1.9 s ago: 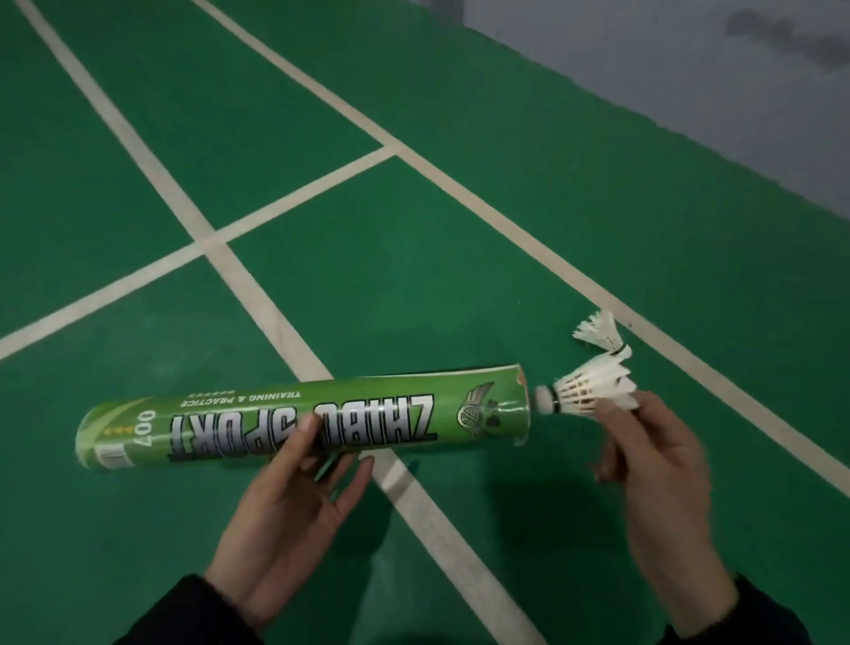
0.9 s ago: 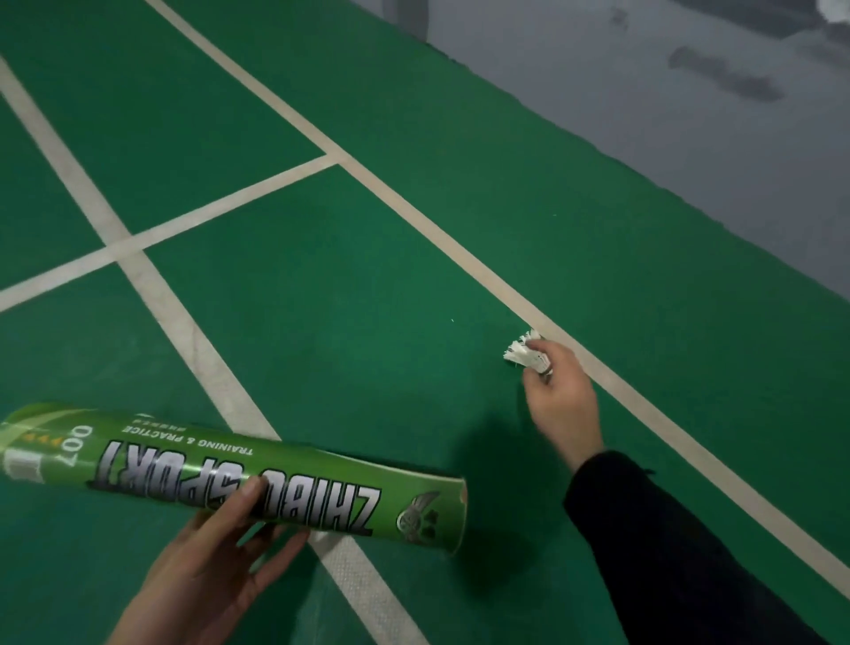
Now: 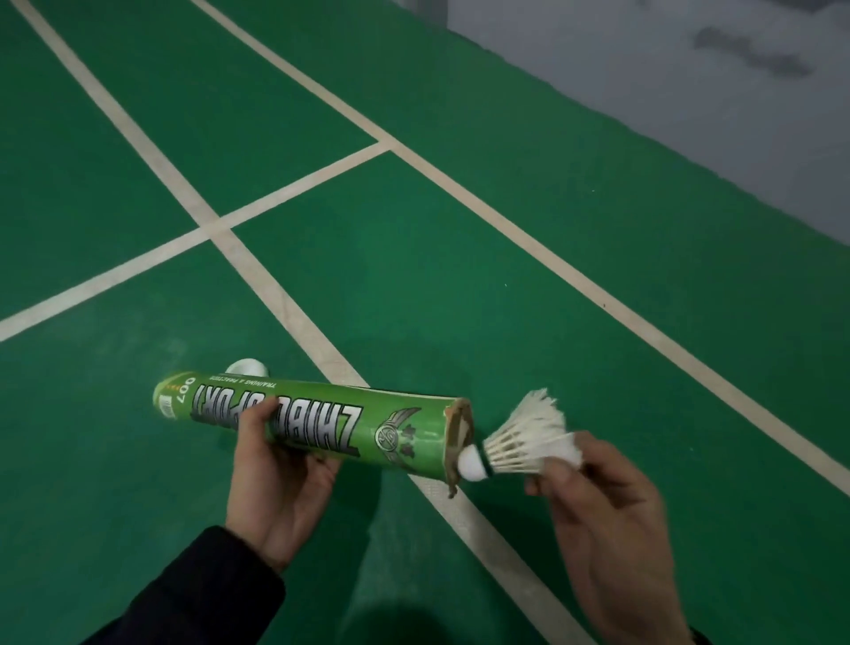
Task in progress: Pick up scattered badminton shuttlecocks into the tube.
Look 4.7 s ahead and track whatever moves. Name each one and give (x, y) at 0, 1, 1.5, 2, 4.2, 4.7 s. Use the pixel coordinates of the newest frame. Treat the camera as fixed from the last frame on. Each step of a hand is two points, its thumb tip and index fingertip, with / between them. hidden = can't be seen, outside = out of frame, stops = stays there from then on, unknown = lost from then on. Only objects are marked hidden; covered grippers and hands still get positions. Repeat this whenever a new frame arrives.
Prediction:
green shuttlecock tube: (312, 419) (268, 436) (194, 489) (114, 546) (365, 451) (383, 441)
white feather shuttlecock: hidden hidden hidden (181, 377) hidden (536, 346)
white round tube lid: (247, 368) (247, 368) (247, 368) (290, 408) (537, 375) (547, 350)
left hand: (286, 388)/(313, 387) (255, 406)/(280, 396) unknown
right hand: (556, 496)/(535, 458) (473, 452)/(443, 473) (252, 377)/(263, 348) (280, 433)/(287, 394) (548, 381)/(517, 385) (528, 378)/(515, 360)

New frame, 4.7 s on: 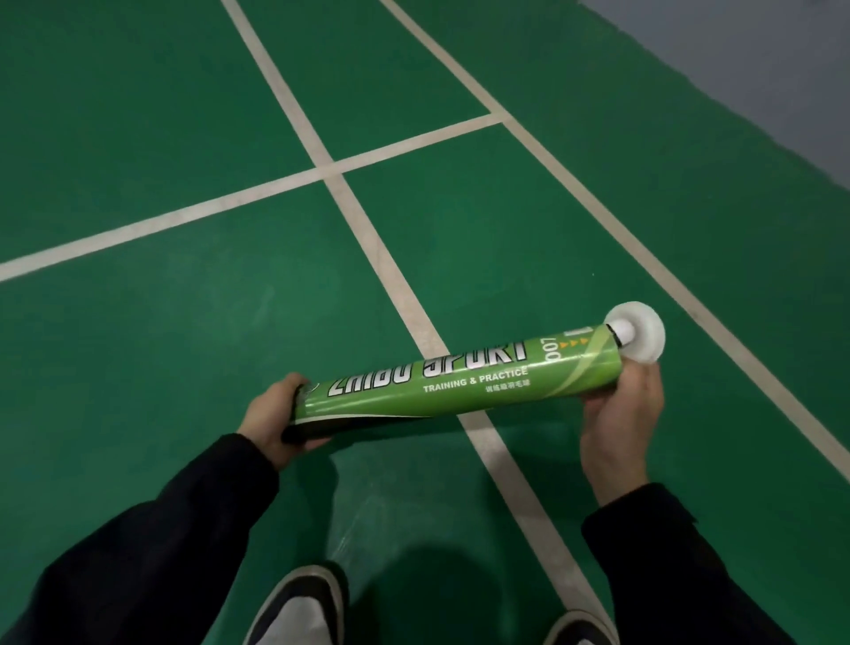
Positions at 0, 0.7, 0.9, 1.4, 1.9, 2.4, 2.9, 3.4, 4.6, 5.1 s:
green shuttlecock tube: (456, 383) (450, 386) (443, 390) (411, 400) (413, 408) (422, 423) (387, 398) (381, 406) (387, 410) (377, 418)
white feather shuttlecock: (620, 332) hidden hidden hidden hidden hidden (573, 389) (568, 391) (578, 397) (565, 399)
white round tube lid: (639, 331) (598, 365) (589, 368) (580, 372) (594, 395) (620, 403) (610, 406) (608, 404) (613, 418) (613, 408)
left hand: (311, 382)/(313, 389) (284, 355)/(285, 367) (279, 356)/(282, 368) (276, 361)/(273, 373) (273, 376)/(270, 386) (286, 395)/(284, 402) (257, 375)/(267, 375) (247, 378)/(257, 381) (257, 386)/(271, 386) (249, 394)/(265, 396)
right hand: (612, 354)/(602, 335) (613, 344)/(586, 329) (603, 347)/(589, 335) (587, 361)/(574, 360) (601, 376)/(584, 373) (599, 383)/(599, 382) (576, 386)/(581, 379) (569, 387)/(572, 379) (582, 396)/(596, 392) (565, 402)/(582, 391)

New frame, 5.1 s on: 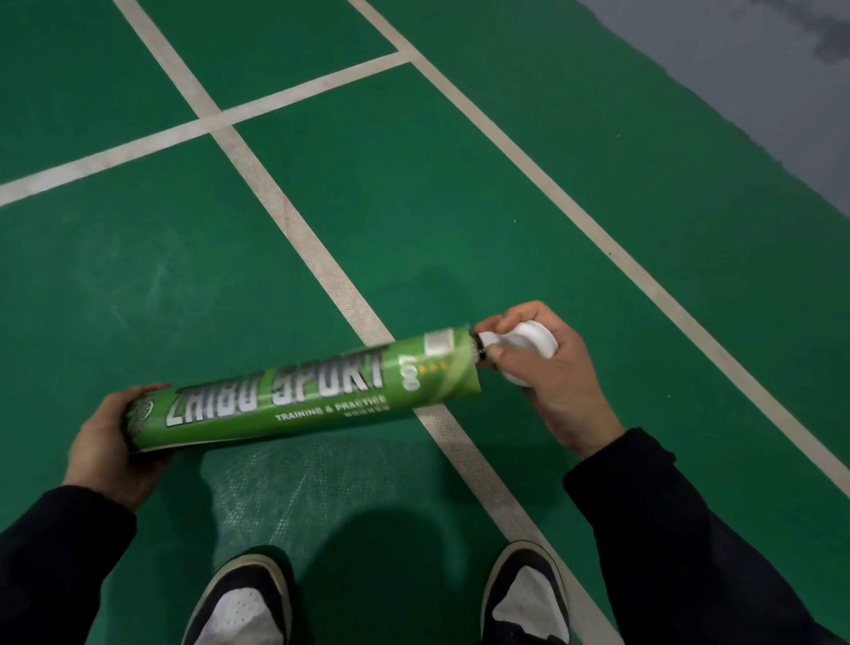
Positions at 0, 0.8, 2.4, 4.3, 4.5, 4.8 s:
green shuttlecock tube: (305, 392) (250, 353) (295, 400) (290, 364) (302, 349) (311, 370)
white feather shuttlecock: (485, 346) (493, 365) (431, 416) stops
white round tube lid: (530, 348) (540, 389) (491, 347) hidden hidden (513, 373)
left hand: (146, 388)/(166, 387) (92, 395)/(122, 384) (149, 404)/(173, 398) unknown
right hand: (486, 349)/(500, 336) (515, 372)/(526, 360) (468, 336)/(463, 301) (502, 357)/(481, 348) (492, 380)/(472, 369) (516, 359)/(494, 338)

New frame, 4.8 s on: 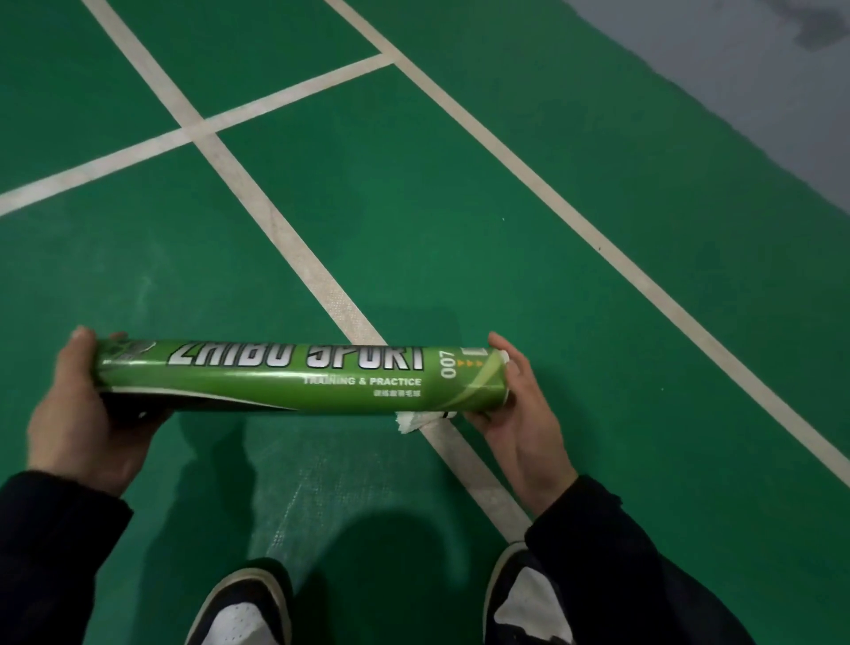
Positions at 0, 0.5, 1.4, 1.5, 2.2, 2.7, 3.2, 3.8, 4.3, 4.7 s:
green shuttlecock tube: (300, 379) (287, 391) (291, 385) (295, 381) (279, 385) (293, 396) (288, 411) (280, 400) (286, 397) (273, 402)
white round tube lid: (505, 374) (480, 369) (479, 414) (485, 413) (484, 430) (490, 441) (489, 469) (479, 483) (487, 463) (480, 468)
left hand: (92, 320)/(125, 334) (90, 359)/(122, 377) (109, 381)/(136, 397) (112, 378)/(136, 394) (84, 375)/(116, 383) (101, 385)/(126, 389) (100, 382)/(125, 390) (68, 352)/(110, 348) (91, 361)/(123, 365) (90, 382)/(114, 378)
right hand: (507, 359)/(485, 339) (482, 348)/(470, 315) (491, 382)/(468, 342) (499, 380)/(483, 334) (468, 366)/(466, 343) (470, 382)/(473, 364) (459, 405)/(458, 385) (440, 436)/(446, 415) (456, 398)/(435, 378) (440, 406)/(425, 386)

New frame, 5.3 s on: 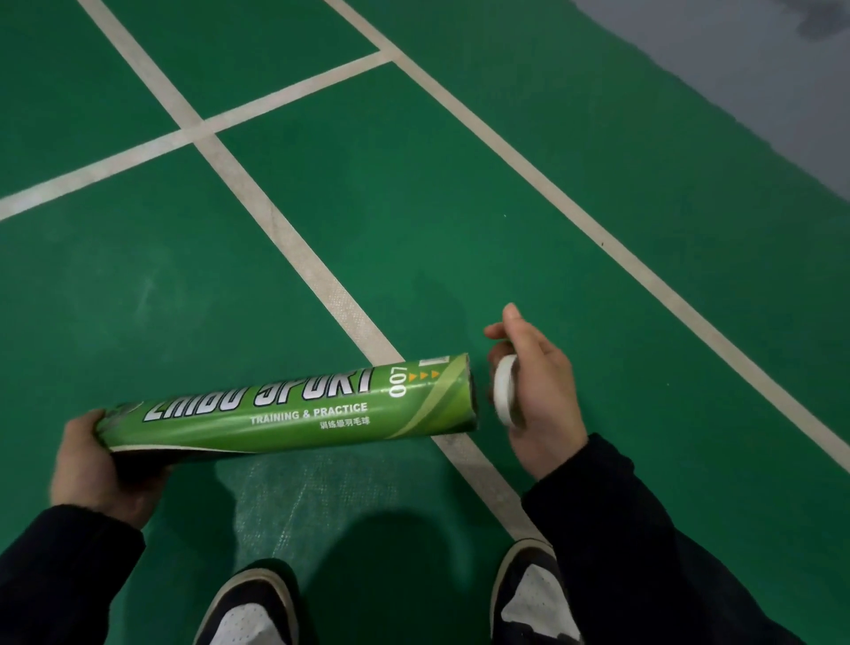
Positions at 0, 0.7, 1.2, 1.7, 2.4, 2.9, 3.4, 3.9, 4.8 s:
green shuttlecock tube: (286, 412) (305, 413) (281, 379) (213, 413) (339, 290) (393, 348) (330, 365) (303, 368) (295, 386)
white feather shuttlecock: (425, 423) (425, 423) (425, 423) (414, 360) hidden hidden (597, 262) (518, 291) (500, 316)
left hand: (121, 405)/(132, 406) (127, 399)/(144, 398) (70, 358)/(104, 367) (67, 297)/(81, 268) (456, 357)/(376, 135) (330, 417)/(297, 357) (187, 372)/(210, 366) (152, 373)/(173, 369) (96, 374)/(123, 371)
right hand: (504, 312)/(487, 341) (477, 325)/(451, 363) (497, 367)/(478, 370) (430, 383)/(450, 365) (427, 300)/(406, 313) (503, 348)/(524, 354) (494, 336)/(476, 307) (480, 339)/(462, 359) (473, 345)/(441, 369)

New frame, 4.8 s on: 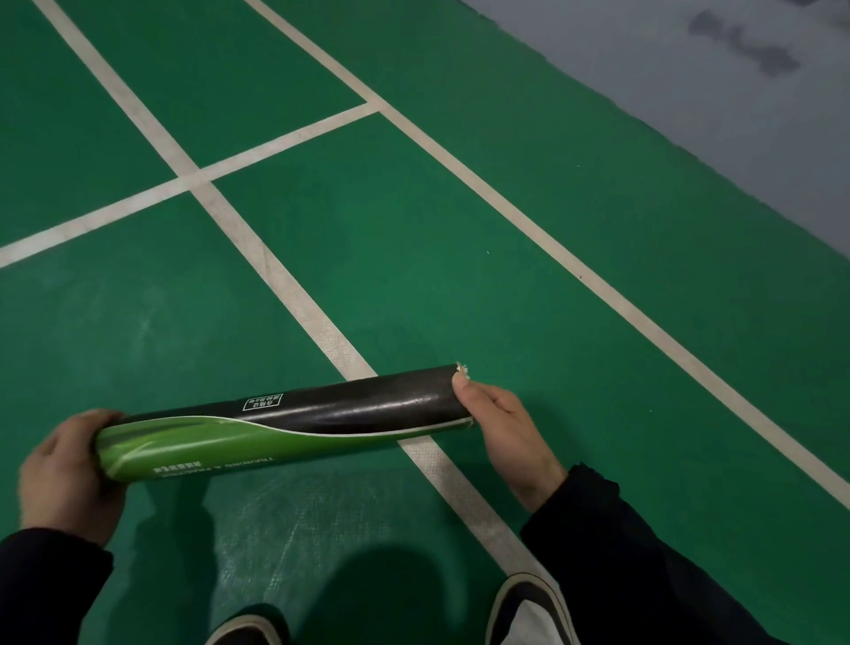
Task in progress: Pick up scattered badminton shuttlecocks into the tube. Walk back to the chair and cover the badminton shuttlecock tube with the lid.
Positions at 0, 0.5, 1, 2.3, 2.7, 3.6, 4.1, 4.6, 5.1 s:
green shuttlecock tube: (286, 426) (271, 431) (276, 429) (367, 411) (369, 412) (363, 404) hidden hidden hidden
white feather shuttlecock: (462, 371) (435, 351) hidden hidden hidden hidden hidden hidden hidden
white round tube lid: hidden hidden hidden (132, 400) (132, 422) (226, 357) hidden hidden hidden
right hand: (455, 381)/(425, 405) (413, 383)/(404, 403) (431, 386)/(416, 396) (519, 375)/(486, 371) (515, 364)/(506, 364) (490, 402)/(483, 414) outside unknown

